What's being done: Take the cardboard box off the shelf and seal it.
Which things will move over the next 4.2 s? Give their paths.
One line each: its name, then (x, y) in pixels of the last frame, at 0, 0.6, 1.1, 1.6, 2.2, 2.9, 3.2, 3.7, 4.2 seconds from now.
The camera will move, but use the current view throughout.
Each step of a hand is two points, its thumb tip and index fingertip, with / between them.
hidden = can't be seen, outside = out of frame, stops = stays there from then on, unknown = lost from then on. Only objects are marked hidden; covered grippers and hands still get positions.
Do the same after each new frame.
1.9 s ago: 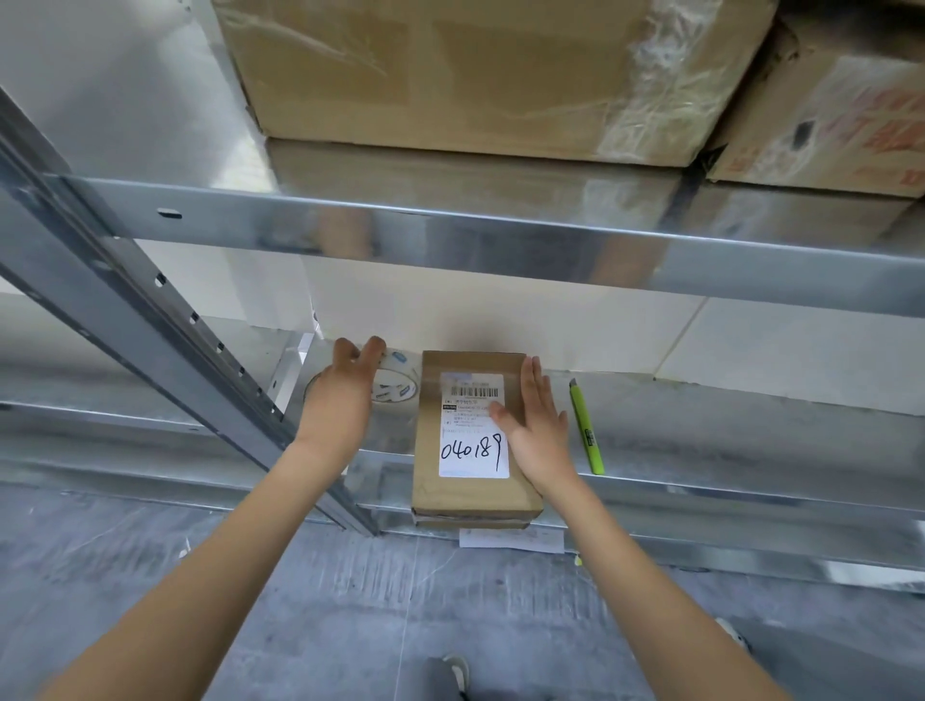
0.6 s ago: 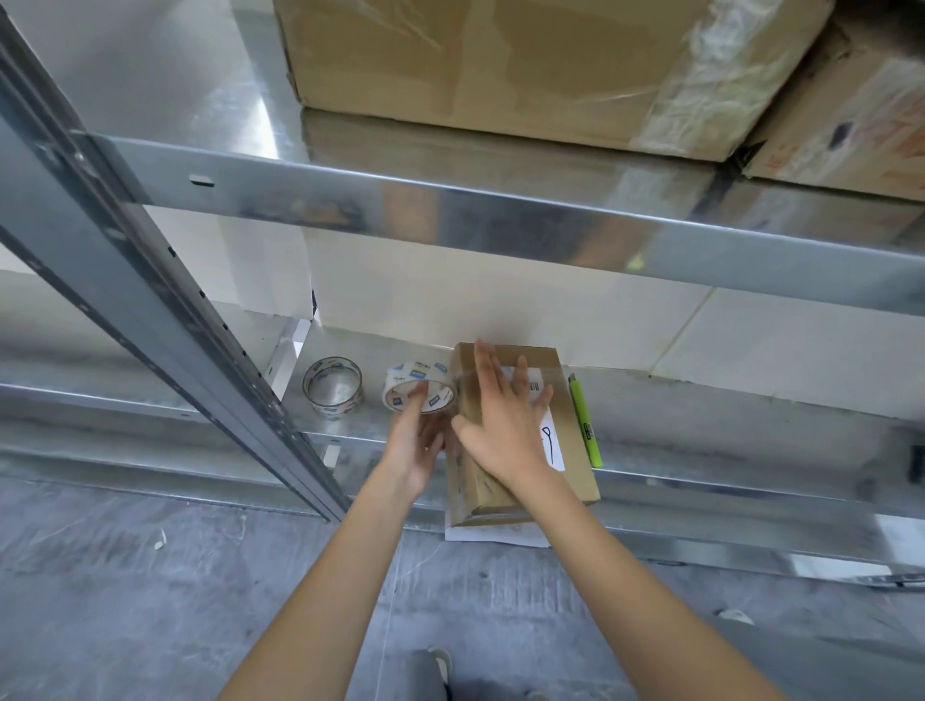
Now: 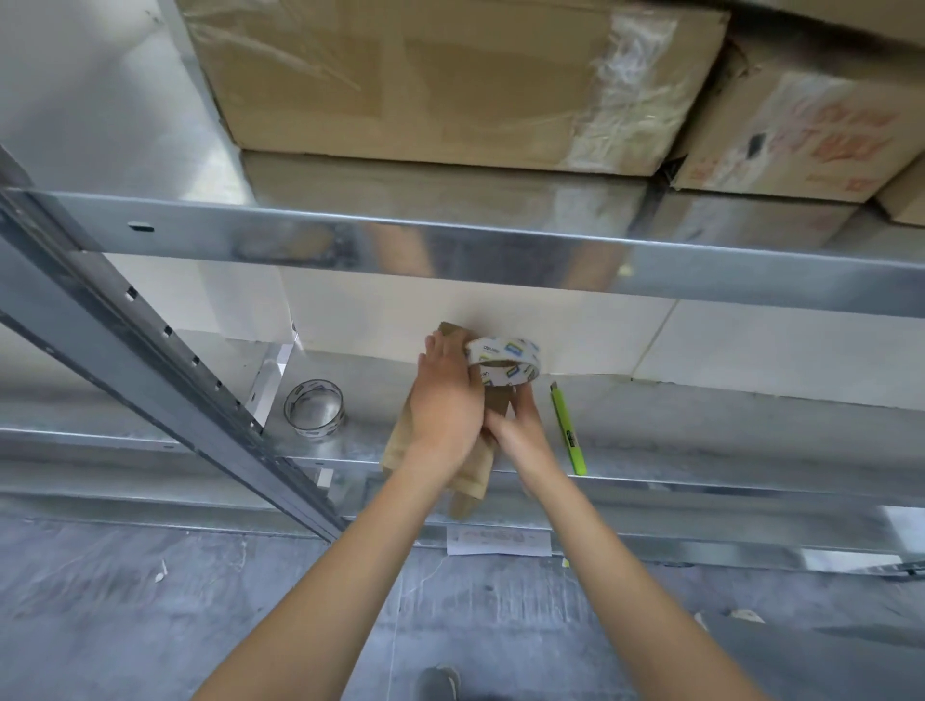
small cardboard box with white label: (455, 422) (446, 430) (449, 419) (448, 420) (447, 419) (458, 416) (464, 409) (484, 421) (481, 416)
roll of clear tape: (502, 360) (452, 335) (441, 327) (371, 332) (369, 359) (383, 376) (378, 382) (403, 380) (468, 339)
roll of clear tape: (314, 409) (314, 409) (314, 409) (314, 409) (314, 409) (314, 409) (314, 409) (344, 430) (364, 442)
left hand: (465, 363)/(473, 341) (420, 317)/(415, 315) (408, 306)/(408, 303) (319, 326)/(343, 304) (327, 359)/(346, 339) (343, 376)/(358, 361) (343, 385)/(356, 355) (412, 373)/(423, 387) (439, 341)/(448, 357)
right hand: (470, 406)/(490, 364) (466, 392)/(496, 338) (450, 384)/(491, 337) (446, 386)/(485, 340) (446, 386)/(482, 340) (389, 388)/(458, 341) (406, 395)/(411, 340) (449, 391)/(457, 339) (508, 380)/(511, 336)

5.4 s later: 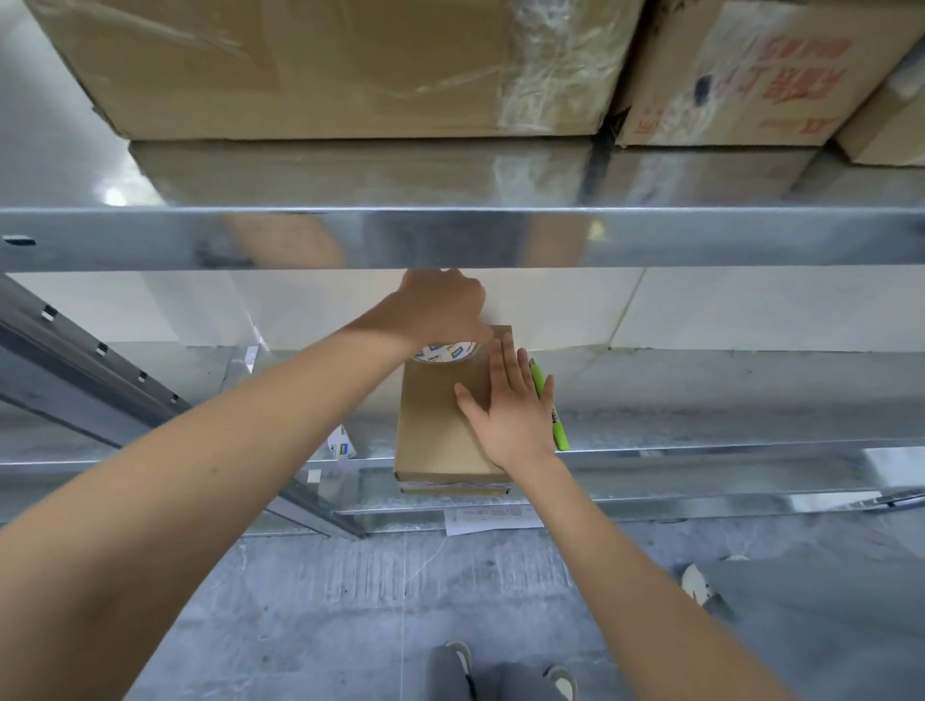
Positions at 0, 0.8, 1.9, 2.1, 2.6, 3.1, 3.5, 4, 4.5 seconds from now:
roll of clear tape: (444, 344) (437, 341) (436, 342) (435, 341) (428, 339) (418, 342) (414, 349) (413, 423) (432, 459)
green utility knife: (551, 406) (551, 406) (517, 364) (510, 366) (564, 355) (541, 403) stops
left hand: (485, 324)/(465, 316) (473, 335)/(462, 341) (473, 337)/(467, 350) (473, 336)/(467, 347) (470, 334)/(466, 347) (464, 332)/(459, 350) (448, 322)/(448, 335) (422, 389)/(437, 381) (435, 408)/(375, 351)
right hand: (462, 384)/(501, 337) (465, 380)/(499, 338) (533, 366)/(519, 375) (525, 371)/(514, 382) (590, 388)/(582, 359) (489, 365)/(514, 331) (462, 369)/(469, 336) (448, 350)/(442, 345) (446, 394)/(444, 403)

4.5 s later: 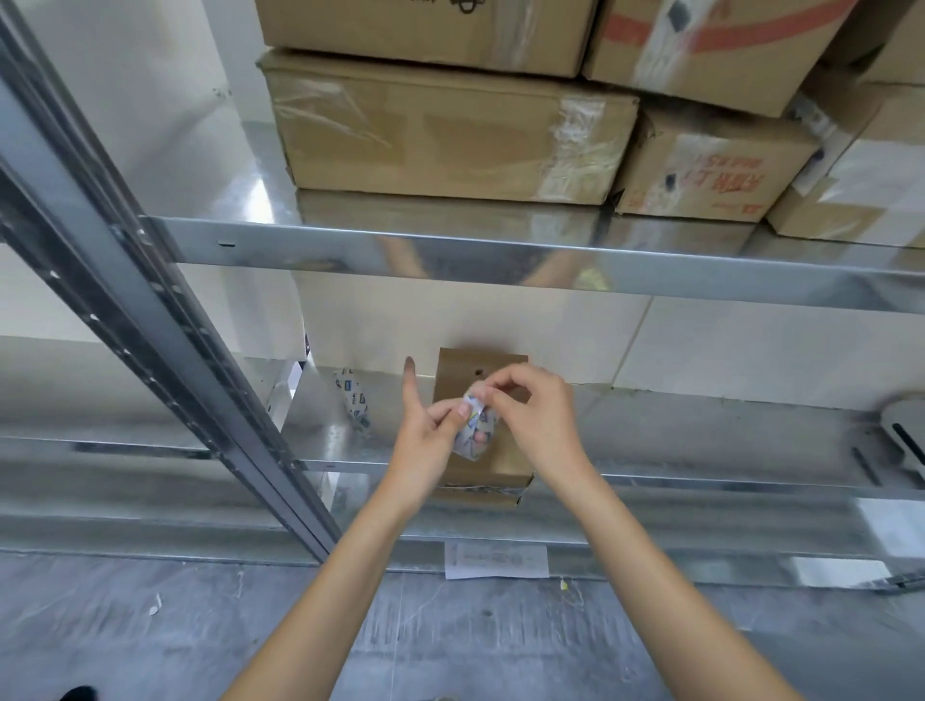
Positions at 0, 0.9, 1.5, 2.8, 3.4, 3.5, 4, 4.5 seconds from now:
small cardboard box with white label: (483, 426) (483, 426) (470, 407) (436, 404) (461, 424) (461, 420) (462, 416) (465, 426)
roll of clear tape: (474, 423) (482, 381) (622, 427) stops
left hand: (469, 402)/(424, 355) (486, 395)/(484, 375) (510, 470)/(490, 397) (439, 401)/(436, 368) (422, 378)/(386, 358) (420, 374)/(384, 352) (418, 373)/(384, 352) (421, 380)/(393, 364)
right hand: (479, 391)/(479, 395) (498, 390)/(489, 388) (618, 473)/(623, 466) (464, 456)/(467, 426) (504, 377)/(516, 386) (502, 363)/(525, 349) (457, 470)/(490, 425) (503, 384)/(518, 365)

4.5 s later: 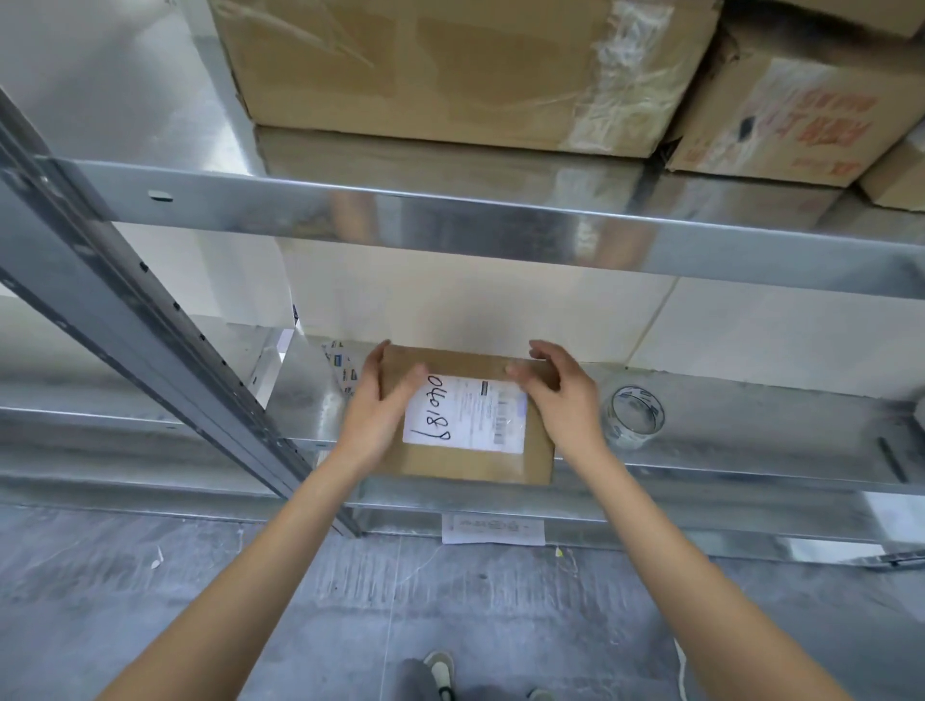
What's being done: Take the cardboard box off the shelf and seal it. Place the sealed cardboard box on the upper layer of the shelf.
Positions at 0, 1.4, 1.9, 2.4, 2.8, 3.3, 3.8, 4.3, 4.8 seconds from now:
small cardboard box with white label: (465, 415) (476, 391) (482, 381) (488, 407) (559, 487) hidden hidden hidden hidden
left hand: (418, 361)/(387, 340) (436, 338)/(428, 359) (439, 317)/(423, 350) (398, 366)/(413, 386) (428, 447)/(441, 443) unknown
right hand: (510, 368)/(527, 345) (519, 338)/(516, 319) (497, 404)/(514, 364) (562, 400)/(549, 397) (686, 487)/(682, 446) unknown

